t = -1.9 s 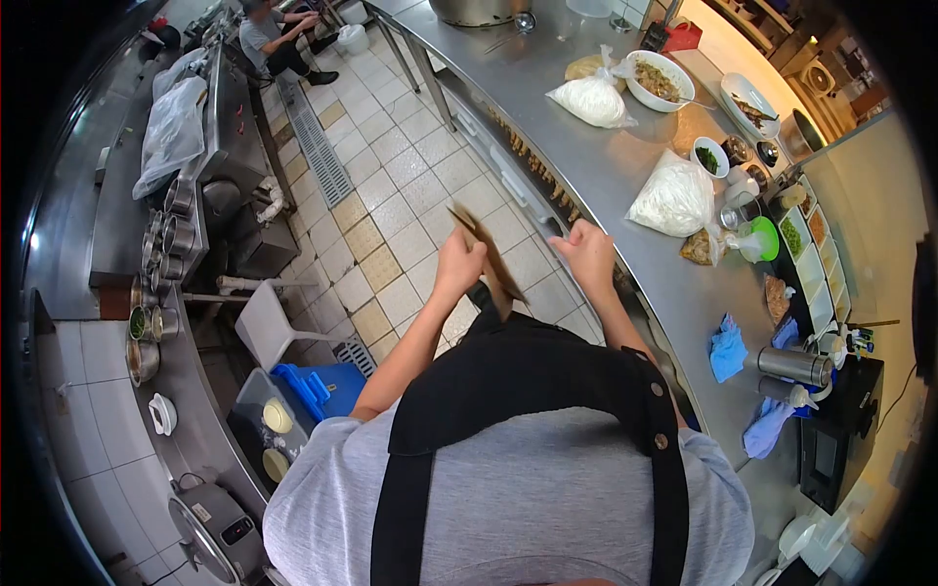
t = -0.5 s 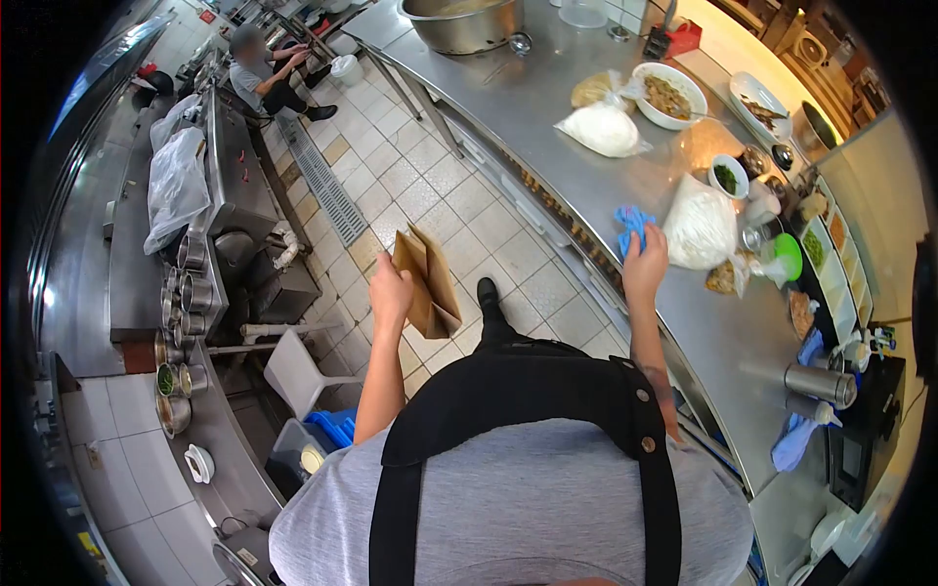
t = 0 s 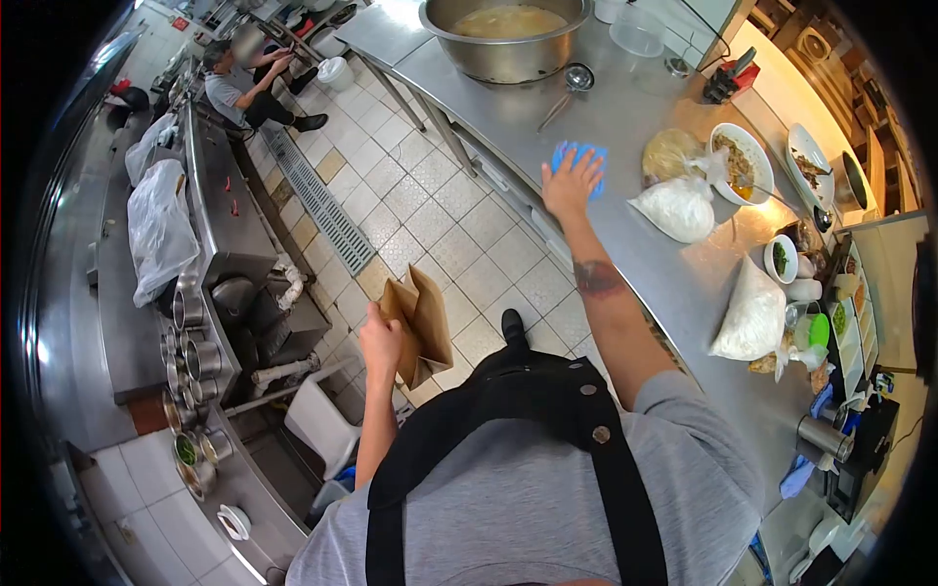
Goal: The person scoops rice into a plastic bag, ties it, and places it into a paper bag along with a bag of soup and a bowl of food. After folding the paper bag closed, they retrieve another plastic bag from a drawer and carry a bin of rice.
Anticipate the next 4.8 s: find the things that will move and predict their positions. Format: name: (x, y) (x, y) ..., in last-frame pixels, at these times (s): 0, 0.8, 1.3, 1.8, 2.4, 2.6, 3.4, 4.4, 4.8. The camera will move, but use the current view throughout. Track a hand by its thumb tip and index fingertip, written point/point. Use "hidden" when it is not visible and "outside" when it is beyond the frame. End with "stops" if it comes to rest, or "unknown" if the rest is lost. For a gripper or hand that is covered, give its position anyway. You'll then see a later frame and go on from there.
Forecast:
brown paper bag: (416, 325) (459, 237) (491, 214) (538, 303) (502, 259) (500, 238) (548, 274) (729, 248) (765, 236)
small blue cloth: (580, 167) (610, 105) stops
small plastic bag of rice: (679, 207) (679, 207) (679, 207) (679, 207) (679, 207) (670, 206) (547, 246) hidden hidden
left hand: (389, 321)/(380, 307) (414, 214)/(406, 209) (479, 235)/(480, 215) (493, 255)/(495, 245) (461, 215)/(460, 204) (450, 208)/(444, 205) (513, 196)/(503, 203) (795, 227)/(786, 225) (721, 141)/(714, 147)
right hand: (543, 167)/(575, 148) (472, 191)/(462, 193) (543, 247)/(540, 241) (523, 298)/(521, 286) (649, 191)/(667, 187) (679, 192)/(701, 192) (540, 229)/(542, 209) (805, 259)/(798, 246) (845, 249)/(831, 225)

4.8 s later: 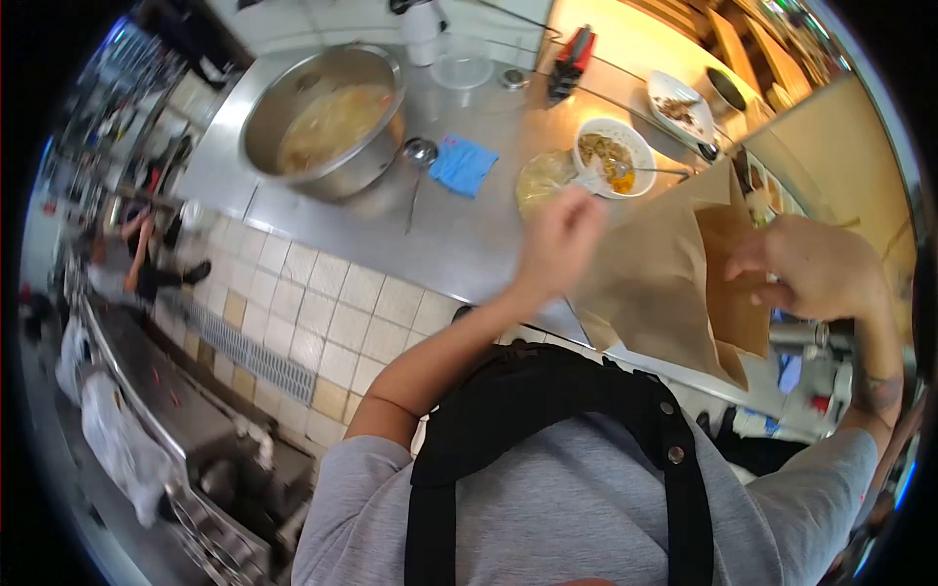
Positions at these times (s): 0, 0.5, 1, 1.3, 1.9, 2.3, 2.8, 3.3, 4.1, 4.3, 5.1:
brown paper bag: (674, 278) (674, 278) (674, 278) (674, 278) (671, 292) (657, 299) (700, 326) (696, 304) (664, 271) (666, 297) (685, 284)
plastic bag of yellow soup: (544, 180) (550, 196) (623, 144) (782, 229) (839, 305) (696, 186) (673, 259) hidden hidden hidden hidden
left hand: (600, 213)/(594, 220) (577, 188)/(572, 178) (698, 71)/(685, 73) unknown
right hand: (765, 300)/(744, 273) (743, 432)/(749, 375) (709, 158)/(732, 129) (857, 145)/(843, 147) unknown

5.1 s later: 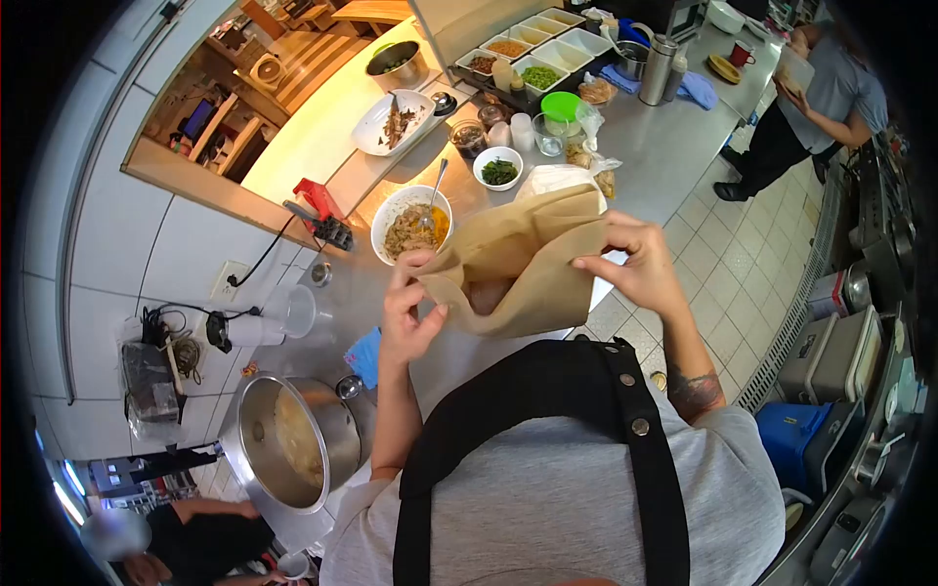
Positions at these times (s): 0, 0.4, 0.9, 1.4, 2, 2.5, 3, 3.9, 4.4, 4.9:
brown paper bag: (516, 264) (484, 248) (465, 277) (458, 265) (457, 264) (477, 274) (498, 295) (491, 299) (495, 306) (494, 306)
left hand: (454, 310)/(445, 293) (383, 262)/(379, 250) (436, 317)/(423, 302) (431, 309)/(434, 309) (464, 316)/(403, 285) (434, 312)/(417, 282) (467, 316)/(450, 305) (497, 332)/(465, 309) (467, 304)/(459, 317) (455, 333)/(444, 332)
right hand: (579, 265)/(586, 254) (559, 214)/(580, 211) (515, 216)/(531, 216) (514, 245)/(507, 236) (511, 273)/(484, 206) (517, 236)/(503, 232) (524, 273)/(521, 252) (506, 308)/(490, 274) (486, 296)/(502, 283) (499, 317)/(488, 296)

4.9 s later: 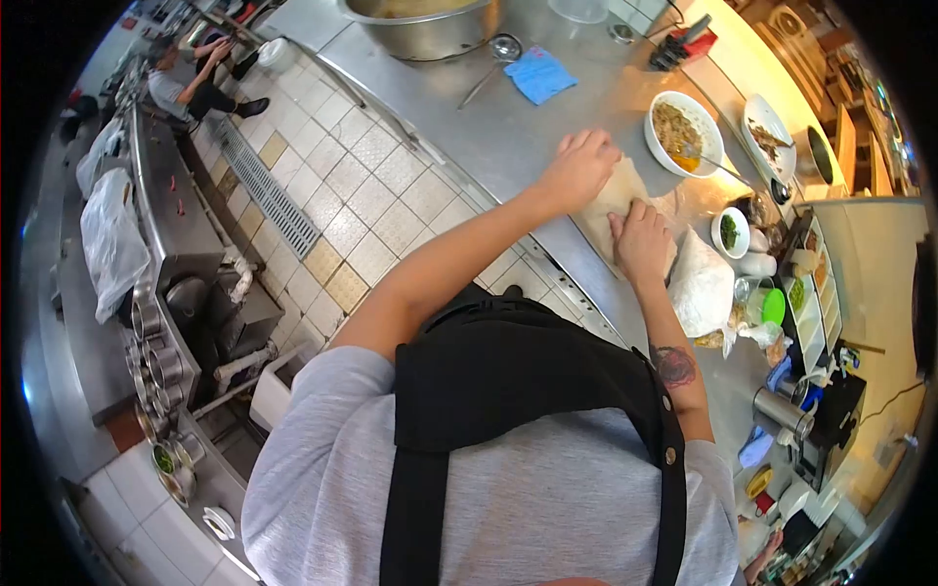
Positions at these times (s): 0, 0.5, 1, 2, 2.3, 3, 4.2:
brown paper bag: (623, 212) (600, 205) hidden hidden hidden hidden hidden
left hand: (614, 168)/(614, 157) (126, 282)/(126, 271) (81, 138)/(90, 126) unknown
right hand: (615, 217)/(636, 207) (630, 218)/(651, 200) (279, 79)/(278, 55) outside outside outside outside

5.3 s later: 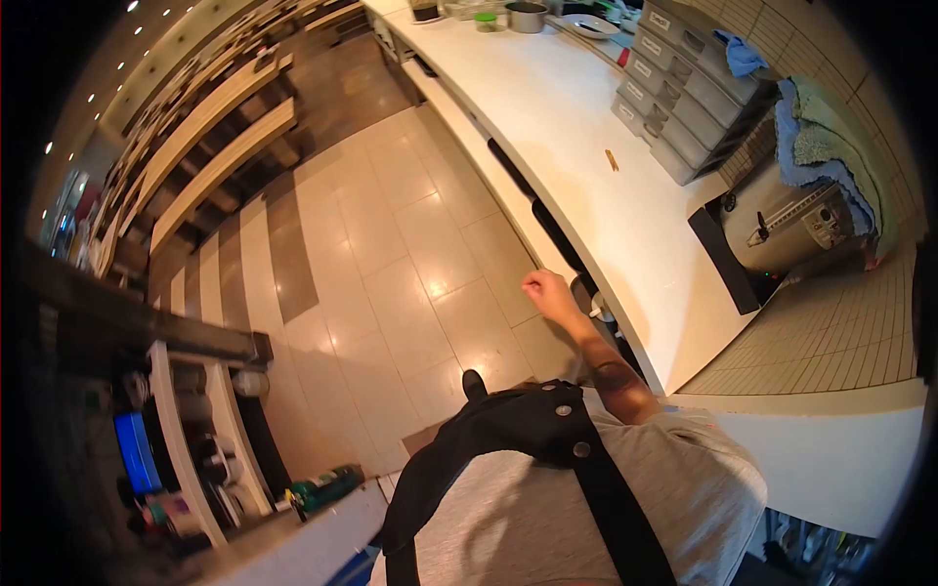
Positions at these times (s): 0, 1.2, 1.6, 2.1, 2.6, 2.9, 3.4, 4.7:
plastic drawer labeled Medium: (655, 51) (642, 48) (652, 73) (652, 73) (652, 73) (652, 73) (652, 73) (650, 54)
clear plastic carrier bag: hidden hidden hidden (659, 69) (659, 69) (659, 69) (659, 69) (745, 86)
left hand: (430, 455)/(436, 458) (450, 159)/(455, 166) (539, 89)/(546, 93) (549, 83)/(555, 85) (555, 88)/(559, 92) (556, 89)/(560, 93) (553, 91)/(557, 94) (652, 86)/(664, 78)
right hand: (523, 287)/(524, 285) (622, 61)/(627, 55) (666, 67)/(670, 64) (670, 81)/(671, 81) (736, 47)/(743, 42) (737, 42)/(747, 48) (691, 32)/(686, 20) (818, 98)/(830, 102)

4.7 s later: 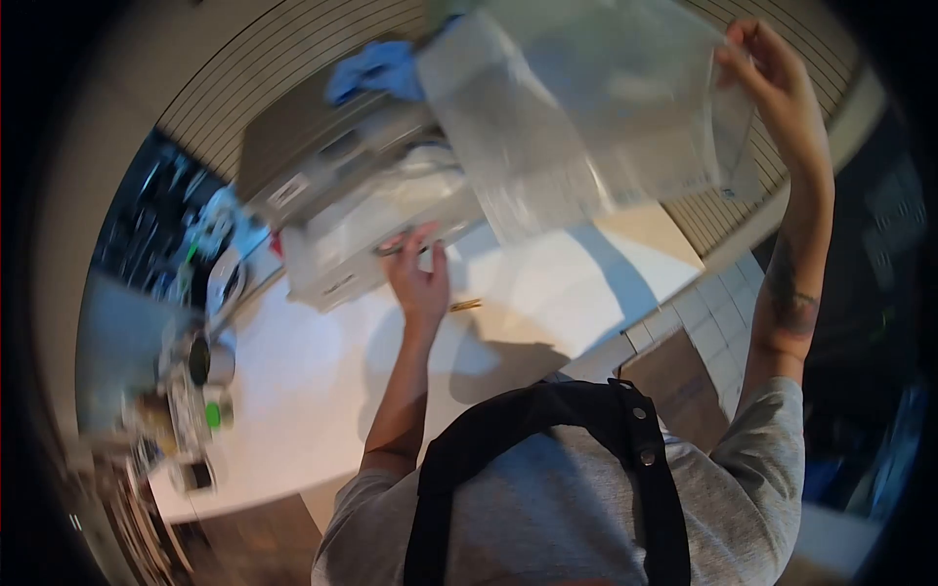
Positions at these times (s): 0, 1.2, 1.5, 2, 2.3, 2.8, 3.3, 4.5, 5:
plastic drawer labeled Medium: (378, 234) (503, 149) (503, 149) hidden hidden hidden hidden hidden hidden
clear plastic carrier bag: (586, 117) (823, 330) (834, 294) (851, 312) (861, 321) (869, 314) (832, 228) (662, 54) (574, 19)
left hand: (438, 249)/(430, 226) (818, 318)/(818, 315) (823, 280)/(823, 278) (855, 295)/(853, 294) (865, 308)/(868, 289) (865, 295)/(864, 299) (823, 231)/(819, 234) (667, 51)/(671, 51) (568, 31)/(564, 31)
right hand: (718, 52)/(717, 35) (835, 366)/(831, 351) (846, 323)/(844, 322) (853, 336)/(854, 329) (866, 341)/(864, 341) (870, 304)/(870, 310) (849, 214)/(846, 215) (679, 60)/(669, 50) outside

